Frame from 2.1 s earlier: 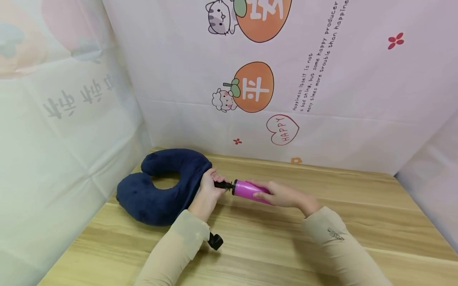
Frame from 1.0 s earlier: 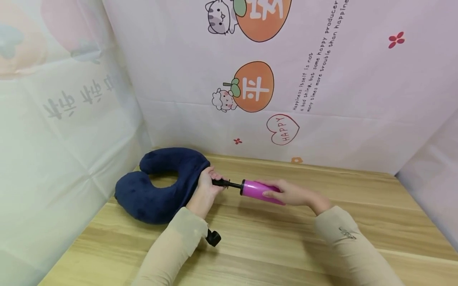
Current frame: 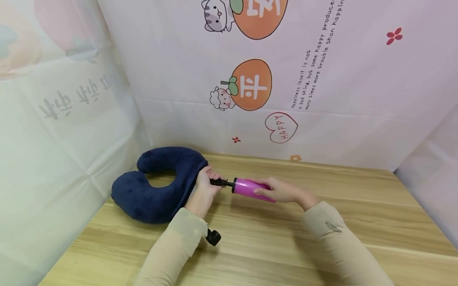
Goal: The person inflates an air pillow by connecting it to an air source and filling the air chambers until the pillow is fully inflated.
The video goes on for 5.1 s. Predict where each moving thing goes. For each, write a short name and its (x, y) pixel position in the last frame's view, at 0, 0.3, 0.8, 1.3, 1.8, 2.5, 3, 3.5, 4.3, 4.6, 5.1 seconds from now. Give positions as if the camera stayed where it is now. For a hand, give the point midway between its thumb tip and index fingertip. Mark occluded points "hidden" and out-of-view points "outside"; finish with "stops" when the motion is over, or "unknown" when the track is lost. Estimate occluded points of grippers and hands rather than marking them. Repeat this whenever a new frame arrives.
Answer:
pink hand pump with black nozzle: (244, 188) (258, 191) (262, 189) (252, 190) (269, 190) (258, 190) (262, 189) (254, 189) (261, 187) (248, 186) (269, 191)
right hand: (255, 186) (270, 190) (273, 188) (263, 188) (281, 188) (272, 188) (275, 187) (266, 187) (273, 186) (261, 185) (283, 189)

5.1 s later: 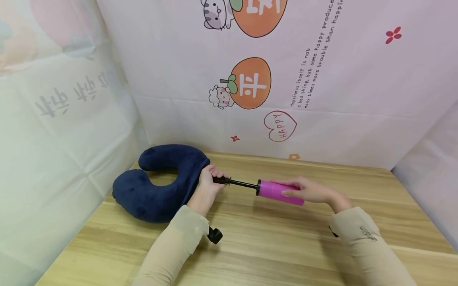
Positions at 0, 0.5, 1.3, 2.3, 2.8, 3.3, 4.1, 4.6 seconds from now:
pink hand pump with black nozzle: (268, 189) (256, 187) (267, 191) (262, 189) (275, 189) (245, 185) (271, 188) (263, 186)
right hand: (282, 188) (268, 186) (281, 190) (275, 188) (289, 188) (258, 184) (285, 187) (276, 187)

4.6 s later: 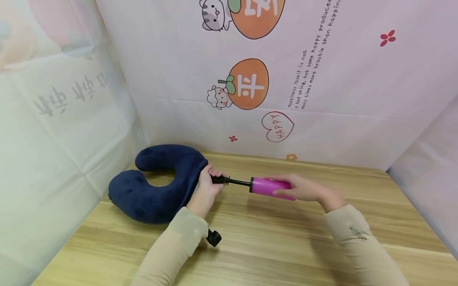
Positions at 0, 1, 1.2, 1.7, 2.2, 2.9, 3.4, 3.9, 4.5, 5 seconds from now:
navy U-shaped inflatable neck pillow: (165, 195) (166, 195) (169, 196) (170, 196) (172, 194) (174, 190) stops
pink hand pump with black nozzle: (260, 186) (240, 181) (242, 182) (244, 176) (247, 174) (248, 172) stops
left hand: (215, 168) (217, 165) (220, 163) (225, 164) (221, 175) (218, 171) (217, 175) (212, 173) stops
right hand: (273, 186) (246, 183) (240, 181) (240, 178) (244, 174) stops

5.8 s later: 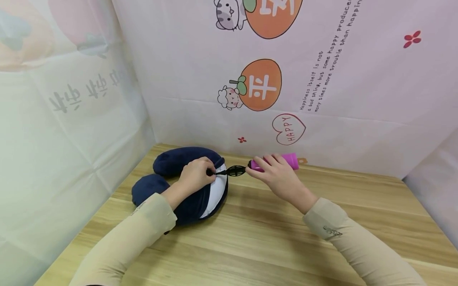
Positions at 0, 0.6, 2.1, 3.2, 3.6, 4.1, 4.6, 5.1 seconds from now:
pink hand pump with black nozzle: (259, 166) (262, 165) (289, 165) (349, 181) (358, 192) (358, 199) stops
right hand: (258, 172) (262, 172) (291, 165) (347, 172) (357, 182) (356, 189) stops

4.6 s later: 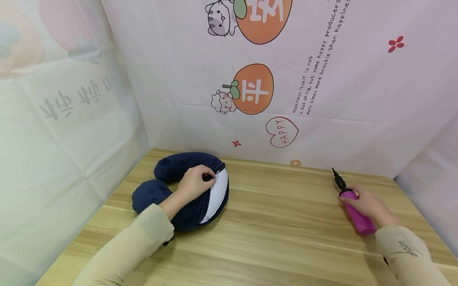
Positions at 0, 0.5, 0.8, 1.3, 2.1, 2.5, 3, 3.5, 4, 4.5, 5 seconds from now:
navy U-shaped inflatable neck pillow: (185, 194) (185, 194) (185, 194) (185, 194) (185, 194) (185, 194) (188, 194) (193, 194) stops
left hand: (220, 179) (219, 179) (219, 179) (220, 179) (219, 177) (218, 177) (223, 178) (228, 179) stops
right hand: (349, 191) (349, 191) (350, 190) (355, 191) (343, 168) (315, 157) (265, 159) (235, 170) (232, 175) (232, 171) (230, 178)

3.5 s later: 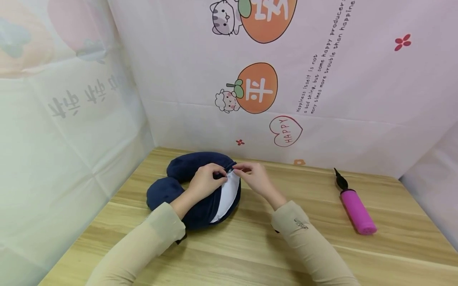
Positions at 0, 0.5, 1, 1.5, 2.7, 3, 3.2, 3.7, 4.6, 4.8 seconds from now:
right hand: (239, 169) (236, 173) (236, 170) (233, 177) (232, 176) (232, 176) (233, 176) (232, 177) (234, 182) (236, 183)

